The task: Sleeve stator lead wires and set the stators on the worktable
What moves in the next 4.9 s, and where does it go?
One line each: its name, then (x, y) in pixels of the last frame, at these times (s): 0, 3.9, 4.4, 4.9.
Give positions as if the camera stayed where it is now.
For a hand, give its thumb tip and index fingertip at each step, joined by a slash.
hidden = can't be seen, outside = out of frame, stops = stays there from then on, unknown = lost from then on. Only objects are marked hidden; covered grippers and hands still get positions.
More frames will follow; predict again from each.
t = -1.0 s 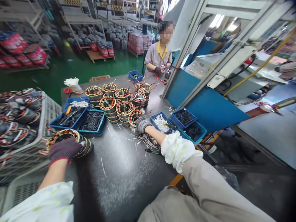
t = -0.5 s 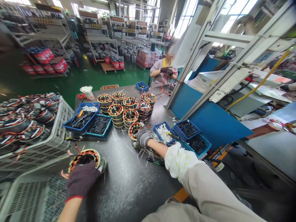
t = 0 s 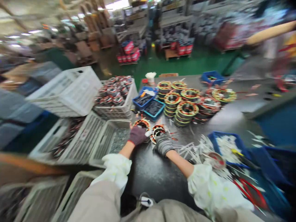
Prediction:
copper-wound stator: (141, 128) (90, 221) hidden hidden
copper-wound stator: (159, 133) (93, 201) hidden hidden
left hand: (149, 132)/(145, 132) outside/(96, 217) outside (135, 160)/(136, 154)
right hand: (156, 141)/(157, 139) (90, 211)/(96, 210) outside (149, 166)/(147, 166)

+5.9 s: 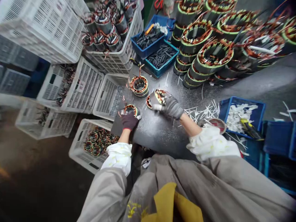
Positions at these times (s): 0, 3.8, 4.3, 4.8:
copper-wound stator: (156, 101) (108, 156) hidden hidden
copper-wound stator: (214, 57) (214, 57) (214, 57) (206, 56)
left hand: (140, 116)/(134, 114) (97, 161)/(101, 160) (137, 101)/(134, 94) (145, 94)/(140, 94)
right hand: (152, 111)/(156, 108) (107, 155)/(105, 150) (175, 104)/(179, 96) (187, 68)/(198, 64)

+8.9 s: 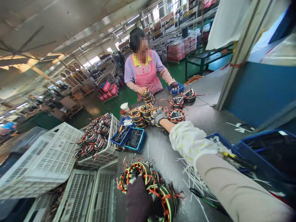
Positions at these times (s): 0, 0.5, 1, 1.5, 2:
copper-wound stator: (160, 116) (162, 129) (165, 145) (163, 155) (162, 155)
left hand: (146, 192)/(145, 185) (148, 191)/(146, 185) (153, 192)/(147, 181) (150, 189)/(147, 180) (146, 184)/(148, 177)

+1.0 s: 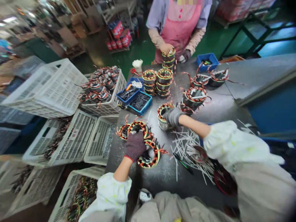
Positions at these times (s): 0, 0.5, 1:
copper-wound stator: (166, 115) (162, 123) (160, 123)
left hand: (144, 144)/(141, 136) (142, 141)/(141, 136) (140, 138)/(142, 134)
right hand: (165, 122)/(167, 119) (161, 135)/(164, 128) (157, 134)/(164, 128)

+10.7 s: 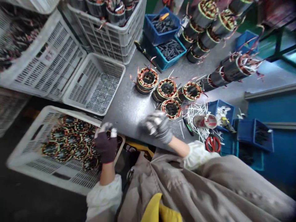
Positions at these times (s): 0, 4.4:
left hand: (113, 132)/(109, 127) (108, 152)/(108, 146)
right hand: (143, 124)/(143, 120) (122, 158)/(121, 155)

